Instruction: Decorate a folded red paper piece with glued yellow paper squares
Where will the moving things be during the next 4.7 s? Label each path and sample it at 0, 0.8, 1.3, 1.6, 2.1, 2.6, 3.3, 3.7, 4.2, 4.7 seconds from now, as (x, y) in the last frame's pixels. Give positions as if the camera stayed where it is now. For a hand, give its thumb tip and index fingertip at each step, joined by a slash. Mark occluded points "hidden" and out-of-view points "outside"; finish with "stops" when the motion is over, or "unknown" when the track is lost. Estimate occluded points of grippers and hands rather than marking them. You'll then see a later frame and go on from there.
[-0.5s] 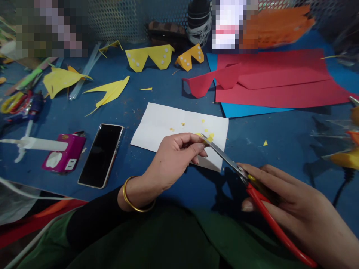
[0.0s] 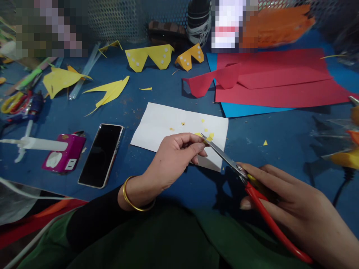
left hand: (206, 144)/(207, 147) (204, 137)/(202, 137) (203, 142)/(204, 142) (204, 142)/(205, 142) (208, 141)/(207, 143) (206, 142)/(205, 146) (203, 137)/(203, 138) (204, 140)/(206, 141) stops
right hand: (240, 198)/(231, 170) (236, 206)/(236, 166) (238, 203)/(231, 170) (238, 196)/(231, 170) (239, 196)/(234, 167) (239, 196)/(233, 169) (233, 205)/(235, 167) (235, 204)/(233, 167) (237, 200)/(230, 169) (238, 196)/(229, 170)

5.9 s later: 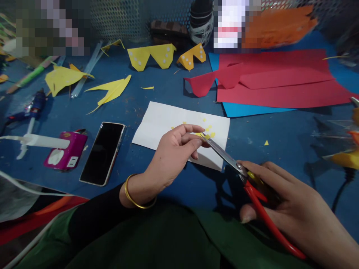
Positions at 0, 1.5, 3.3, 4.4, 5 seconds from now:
scissors with red and yellow handles: (247, 178) (247, 179) hidden (181, 109) (246, 139)
thin yellow paper strip: (201, 136) (204, 137) hidden (133, 99) (133, 99)
left hand: (204, 139)/(206, 133) (205, 141)/(207, 145) (145, 89)/(155, 84) (164, 115)/(168, 135) (173, 121)/(173, 139)
right hand: (236, 205)/(234, 167) (238, 195)/(231, 168) unknown

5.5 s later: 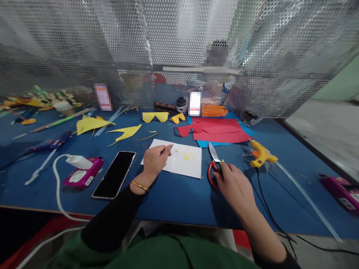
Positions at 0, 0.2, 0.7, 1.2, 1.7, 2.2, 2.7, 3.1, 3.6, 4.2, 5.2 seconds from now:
yellow hot glue gun: (261, 154) (261, 154) (261, 154) (262, 153) (270, 150) (254, 162) (253, 168) (269, 162) (268, 165) (313, 153) (221, 164)
red folded paper glasses: (190, 129) (190, 129) (190, 129) (190, 129) (190, 129) (190, 129) (190, 129) (190, 129) (197, 126) (180, 133) (181, 160)
left hand: (171, 144)/(169, 156) (168, 141)/(167, 153) (170, 144)/(169, 156) (175, 147)/(172, 158) (216, 173)/(214, 175) (248, 193)/(238, 193) (246, 198)/(237, 199) (226, 177)/(224, 175) (198, 127)/(195, 126) (188, 125)/(188, 122) (185, 148)/(189, 151)
right hand: (217, 172)/(219, 169) (243, 169)/(242, 169) (256, 164)/(255, 164) (257, 157)/(252, 163) (256, 166)/(249, 169) (242, 186)/(237, 190) (252, 180)/(237, 178) (262, 163)/(252, 159) (257, 167)/(250, 164) (303, 150)/(286, 149) (209, 169)/(208, 166)

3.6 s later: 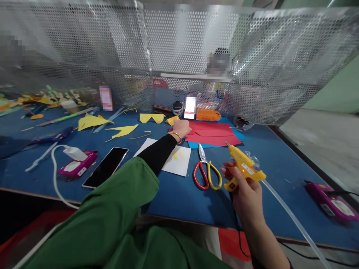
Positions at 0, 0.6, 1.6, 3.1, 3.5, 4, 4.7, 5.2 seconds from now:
yellow hot glue gun: (243, 165) (269, 152) (190, 158) (186, 161) (188, 161) stops
red folded paper glasses: (190, 129) (166, 132) (166, 157) (167, 160) stops
left hand: (190, 130)/(188, 128) (172, 125)/(173, 122) (171, 146)/(174, 149) (171, 150)/(173, 152) stops
right hand: (233, 166)/(230, 164) (261, 149)/(252, 149) (188, 165)/(189, 163) (184, 166)/(188, 166) (186, 167)/(189, 166) stops

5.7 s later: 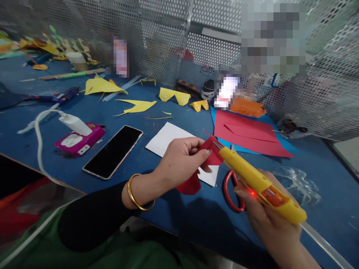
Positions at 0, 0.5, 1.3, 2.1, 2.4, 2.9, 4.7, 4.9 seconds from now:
yellow hot glue gun: (260, 186) (259, 186) (259, 186) (259, 186) (261, 187) (264, 186) (310, 181) (308, 179)
red folded paper glasses: (200, 164) (200, 163) (200, 163) (200, 164) (200, 164) (201, 164) (194, 152) (190, 147)
left hand: (212, 152)/(215, 155) (212, 152)/(216, 155) (211, 152)/(216, 155) (212, 151)/(215, 154) (211, 150)/(216, 154) (212, 151)/(215, 154) (209, 138)/(207, 139) (205, 133)/(203, 133)
right hand: (236, 184)/(239, 184) (234, 184)/(239, 184) (234, 184)/(239, 185) (233, 185)/(238, 184) (235, 184)/(238, 184) (238, 183)/(240, 180) (307, 183)/(314, 187) (308, 184)/(310, 189)

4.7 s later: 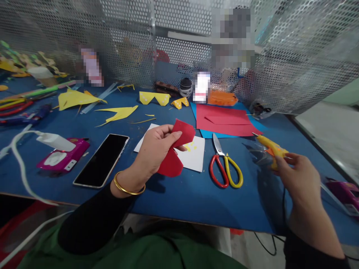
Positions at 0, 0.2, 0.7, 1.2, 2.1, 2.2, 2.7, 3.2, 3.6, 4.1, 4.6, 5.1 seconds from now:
red folded paper glasses: (176, 146) (171, 143) (172, 143) (168, 141) (170, 143) (170, 144) (172, 145) (176, 149) (178, 148) (176, 148) (177, 151) (174, 143)
tiny yellow paper square: hidden hidden hidden hidden hidden hidden (193, 131) (191, 138) (192, 136) (190, 136) (187, 138) hidden
left hand: (185, 132)/(185, 133) (181, 128)/(181, 128) (180, 129)/(182, 130) (175, 125)/(177, 126) (177, 129)/(180, 130) (177, 129)/(179, 130) (178, 130)/(181, 131) (185, 138)/(187, 137) (182, 137)/(177, 135) (185, 136)/(186, 138) (186, 139)/(189, 142) (178, 133)/(181, 133)
right hand: (272, 154)/(279, 155) (273, 154)/(276, 158) (260, 163)/(260, 156) (193, 137)/(191, 138) (193, 139)/(189, 140) (192, 139)/(189, 140) (193, 132)/(194, 130) (188, 139)/(190, 139) (190, 137)/(193, 137) (190, 134)/(195, 127) (190, 137)/(194, 131) (197, 135)/(198, 135)

